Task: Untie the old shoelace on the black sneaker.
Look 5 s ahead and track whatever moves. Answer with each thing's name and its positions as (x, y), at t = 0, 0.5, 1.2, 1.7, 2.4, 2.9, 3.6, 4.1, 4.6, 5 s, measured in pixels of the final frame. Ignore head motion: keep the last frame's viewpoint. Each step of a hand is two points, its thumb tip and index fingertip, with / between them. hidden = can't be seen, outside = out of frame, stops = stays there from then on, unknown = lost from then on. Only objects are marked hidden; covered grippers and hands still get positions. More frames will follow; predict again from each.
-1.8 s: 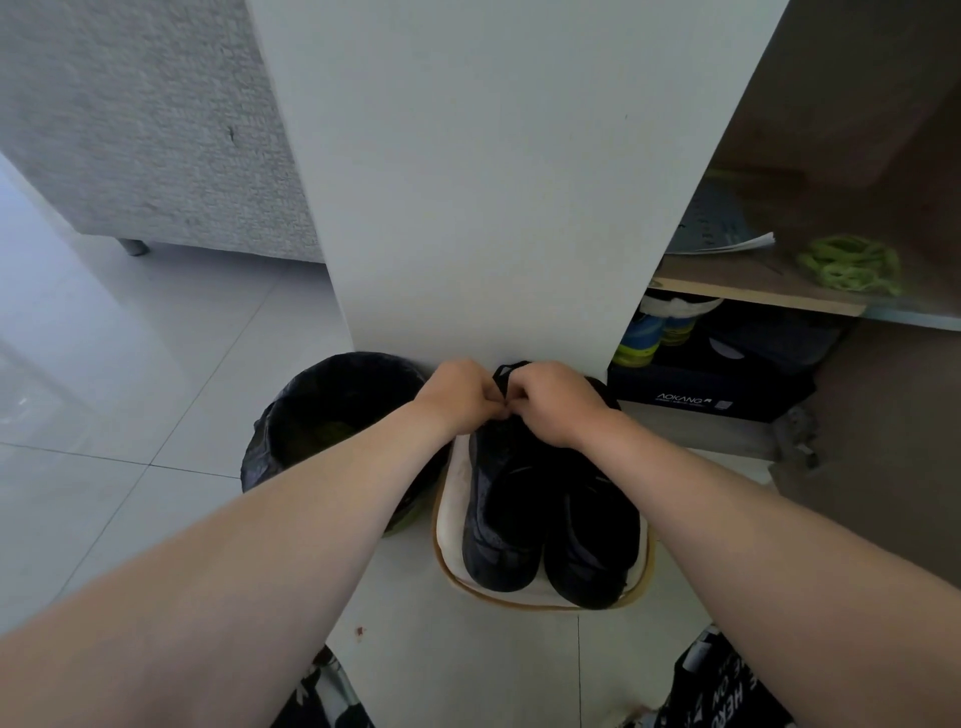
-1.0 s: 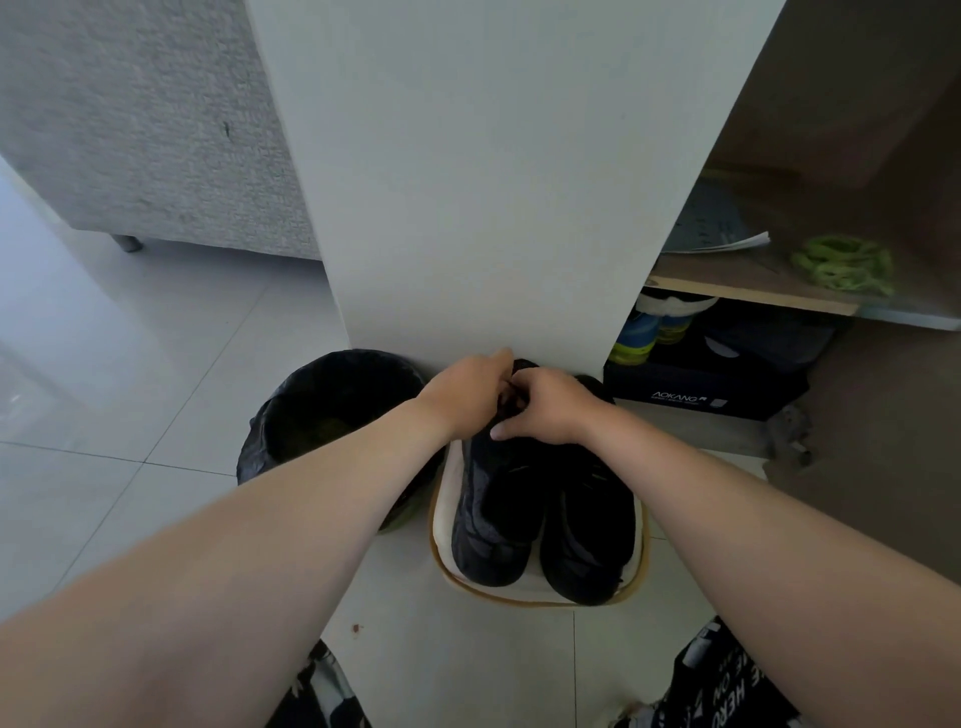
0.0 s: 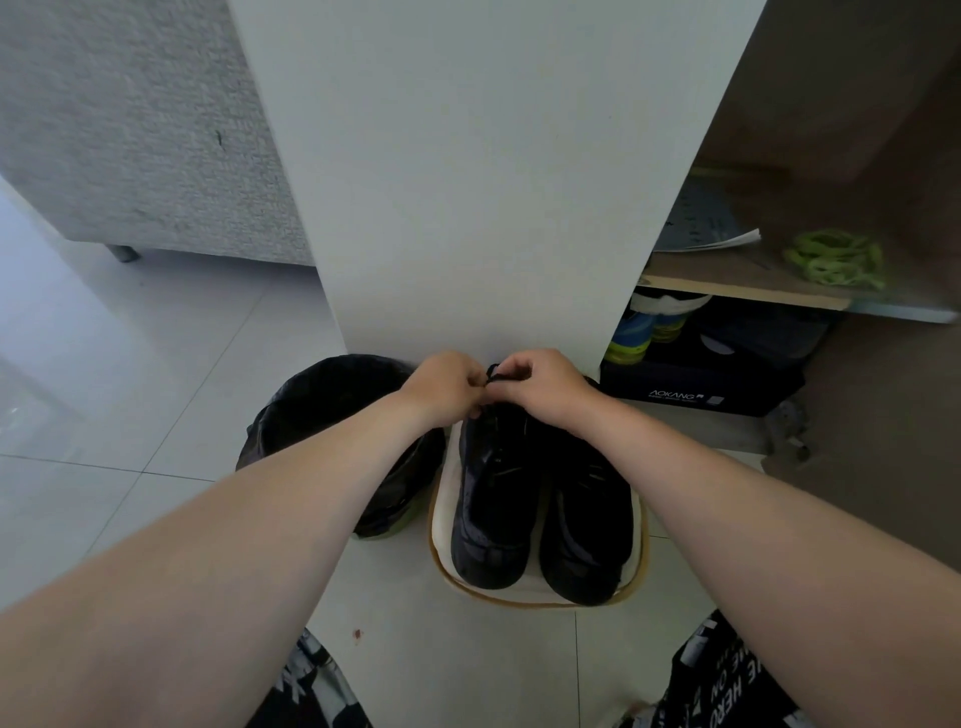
black shoelace: (493, 377) (500, 365) (500, 349) (512, 332) (485, 351) (488, 357) (482, 387) (481, 390) (450, 396) (493, 415)
left hand: (492, 394)/(479, 404) (494, 364)/(494, 363) (495, 329)/(488, 343) (495, 412)/(500, 408) (479, 332)/(477, 341) (494, 398)/(484, 408) (469, 385)/(475, 395) (476, 385)/(486, 395) (430, 372)/(430, 399) (484, 383)/(490, 359)
right hand: (481, 398)/(492, 387) (484, 395)/(506, 400) (488, 408)/(504, 410) (499, 358)/(509, 372) (489, 407)/(500, 407) (489, 362)/(492, 361) (493, 438)/(521, 390) (501, 411)/(511, 410) (506, 407)/(524, 416) (536, 401)/(537, 411)

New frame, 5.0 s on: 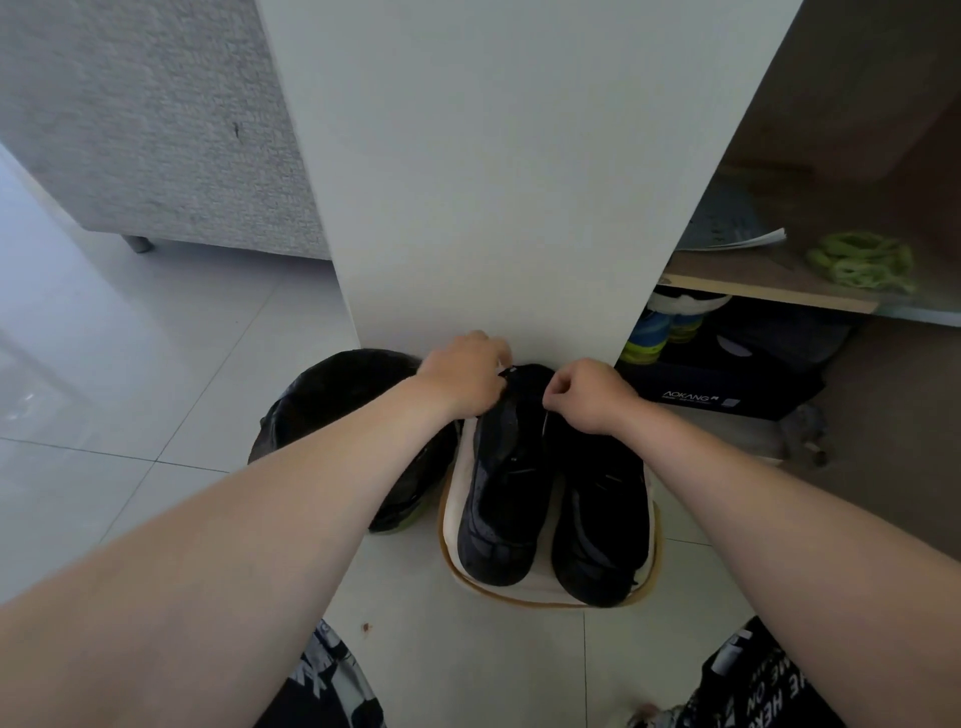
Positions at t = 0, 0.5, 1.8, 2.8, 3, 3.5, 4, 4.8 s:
black shoelace: (506, 413) (515, 439) (471, 446) (476, 447) (473, 448) (472, 443) (472, 440) (506, 380)
left hand: (498, 380)/(504, 356) (520, 413)/(521, 393) (512, 398)/(507, 387) (506, 401)/(511, 405) (516, 393)/(517, 394) (509, 379)/(511, 377) (511, 393)/(509, 388) (516, 362)/(521, 361)
right hand: (550, 400)/(551, 410) (546, 396)/(545, 404) (541, 393)/(544, 401) (535, 387)/(529, 396) (533, 381)/(533, 389) (537, 385)/(537, 395) (532, 374)/(535, 374) (504, 388)/(523, 398)

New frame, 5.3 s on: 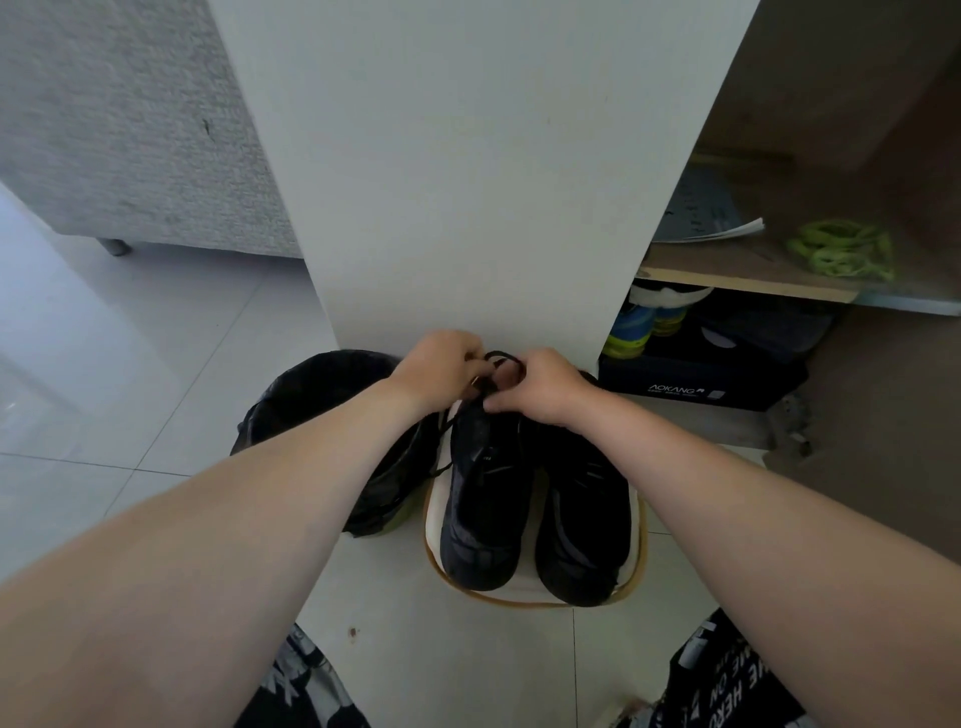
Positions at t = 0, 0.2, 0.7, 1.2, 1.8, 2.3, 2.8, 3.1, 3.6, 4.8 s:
black shoelace: (500, 363) (506, 352) (505, 345) (503, 333) (509, 349) (492, 349) (501, 340) (502, 333) (468, 362) (507, 417)
left hand: (485, 368)/(476, 376) (503, 332)/(513, 337) (489, 399)/(497, 392) (498, 304)/(499, 321) (473, 387)/(492, 386) (487, 386)/(484, 397) (492, 343)/(498, 341) (494, 396)/(497, 397) (467, 343)/(472, 353) (504, 421)/(505, 415)
right hand: (483, 404)/(493, 392) (485, 397)/(497, 399) (520, 326)/(514, 332) (487, 393)/(498, 402) (502, 356)/(500, 377) (497, 349)/(484, 357) (493, 378)/(495, 387) (511, 334)/(515, 348) (487, 408)/(493, 407) (525, 411)/(521, 401)

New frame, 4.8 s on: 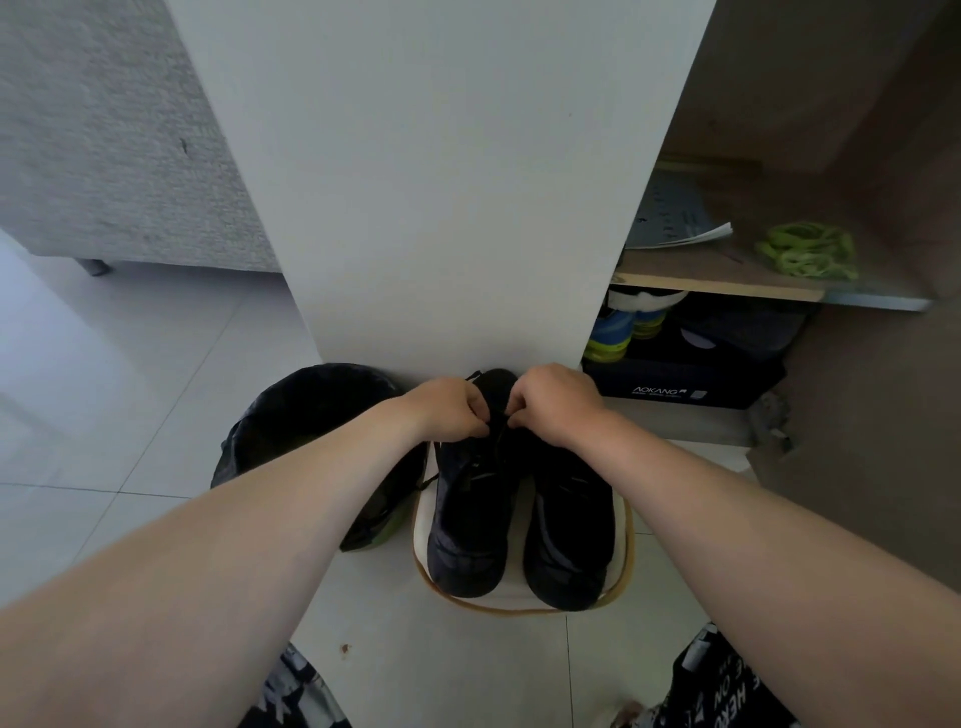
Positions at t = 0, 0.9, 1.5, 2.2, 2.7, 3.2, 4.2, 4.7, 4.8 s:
black shoelace: (491, 425) (516, 386) (528, 336) (510, 349) (493, 334) (517, 336) (511, 375) stops
left hand: (487, 430)/(488, 423) (510, 392)/(502, 399) (514, 427)/(512, 419) (509, 426)/(501, 396) (510, 373)/(483, 389) (504, 438)/(501, 391) (496, 397)/(493, 373) (497, 435)/(494, 385) (499, 433)/(499, 390)
right hand: (509, 419)/(505, 409) (511, 422)/(519, 421) (549, 301)/(544, 312) (509, 342)/(511, 360) (514, 376)/(499, 369) (536, 314)/(537, 331) (510, 369)/(519, 389) (519, 376)/(523, 389) unknown

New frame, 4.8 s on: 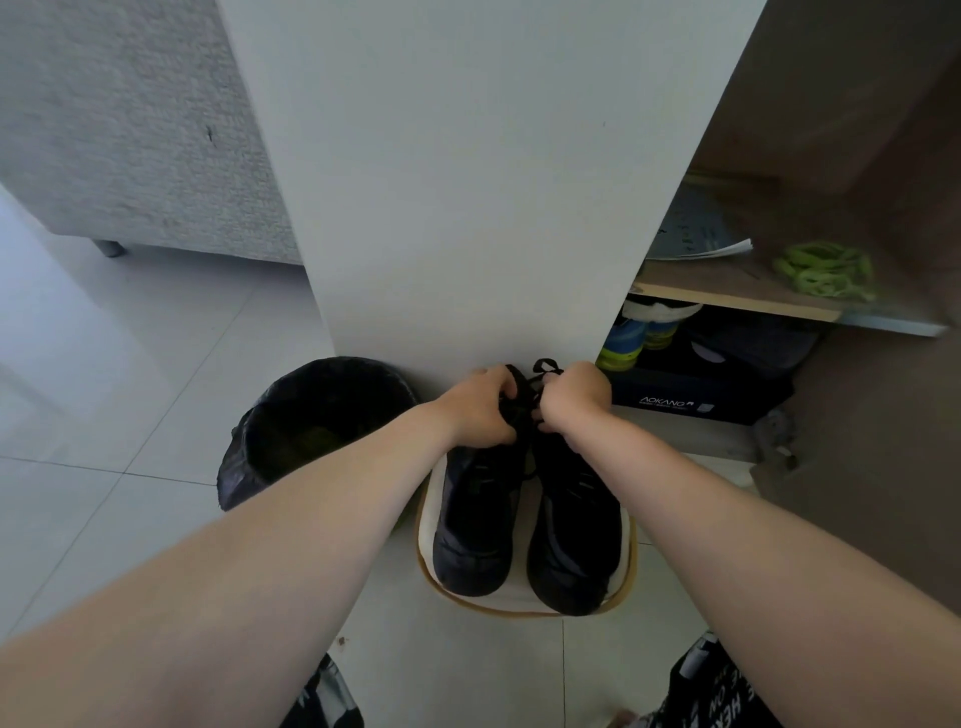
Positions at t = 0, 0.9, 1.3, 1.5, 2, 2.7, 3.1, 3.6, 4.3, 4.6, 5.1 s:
black shoelace: (534, 376) (533, 404) (519, 421) (516, 410) (540, 342) (492, 475) stops
black shoelace: (590, 478) (590, 478) (590, 478) (590, 478) (590, 478) (590, 478) (590, 478) (631, 455) (683, 464) (669, 444) (616, 478)
left hand: (510, 434)/(512, 392) (523, 427)/(506, 428) (509, 424)/(506, 431) (512, 429)/(505, 432) (516, 427)/(502, 428) (460, 448)/(478, 422) (553, 435)/(557, 422) (583, 453)/(550, 449) (587, 454)/(587, 413) (600, 469)/(599, 435) (570, 430)/(562, 452)

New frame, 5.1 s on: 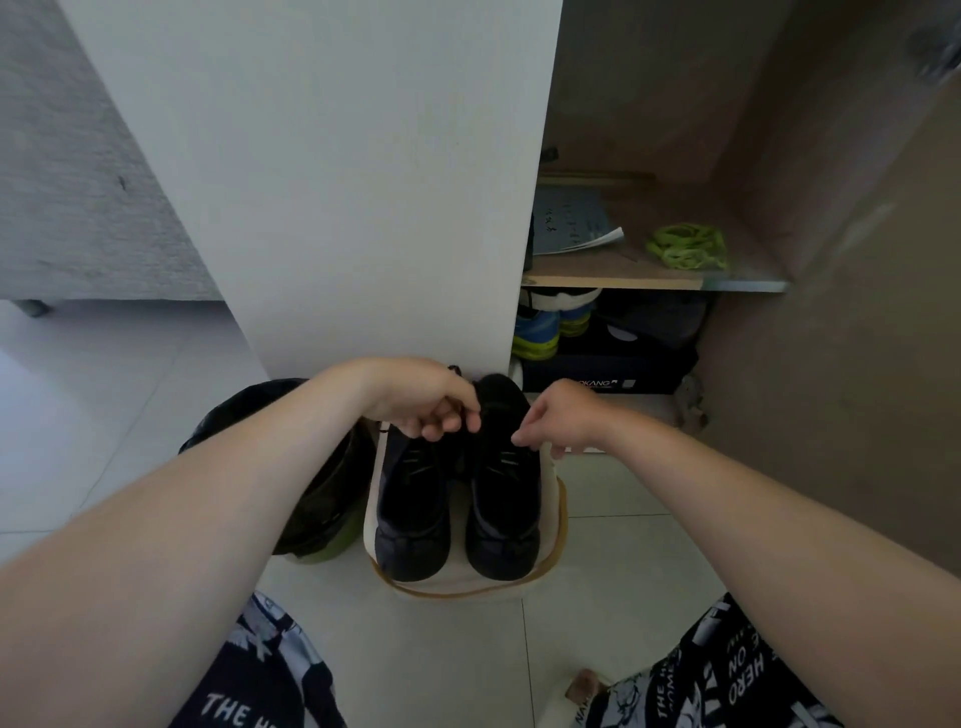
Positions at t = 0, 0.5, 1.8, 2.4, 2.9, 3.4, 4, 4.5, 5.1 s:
black shoelace: (515, 446) (520, 436) (527, 438) (509, 382) (513, 415) (549, 413) (539, 442) (532, 442) (526, 444)
left hand: (476, 412)/(470, 432) (483, 398)/(502, 377) (483, 464)/(498, 455) (522, 400)/(505, 382) (500, 411)/(499, 417) (482, 449)/(488, 439) (472, 445)/(469, 432) (537, 452)/(523, 451) (511, 448)/(522, 437)
right hand: (513, 439)/(524, 444) (529, 437)/(528, 449) (512, 389)/(534, 398) (508, 387)/(499, 386) (525, 419)/(540, 438) (553, 341)/(553, 367) (525, 437)/(543, 439) (533, 459)/(533, 452) (527, 443)/(524, 450)

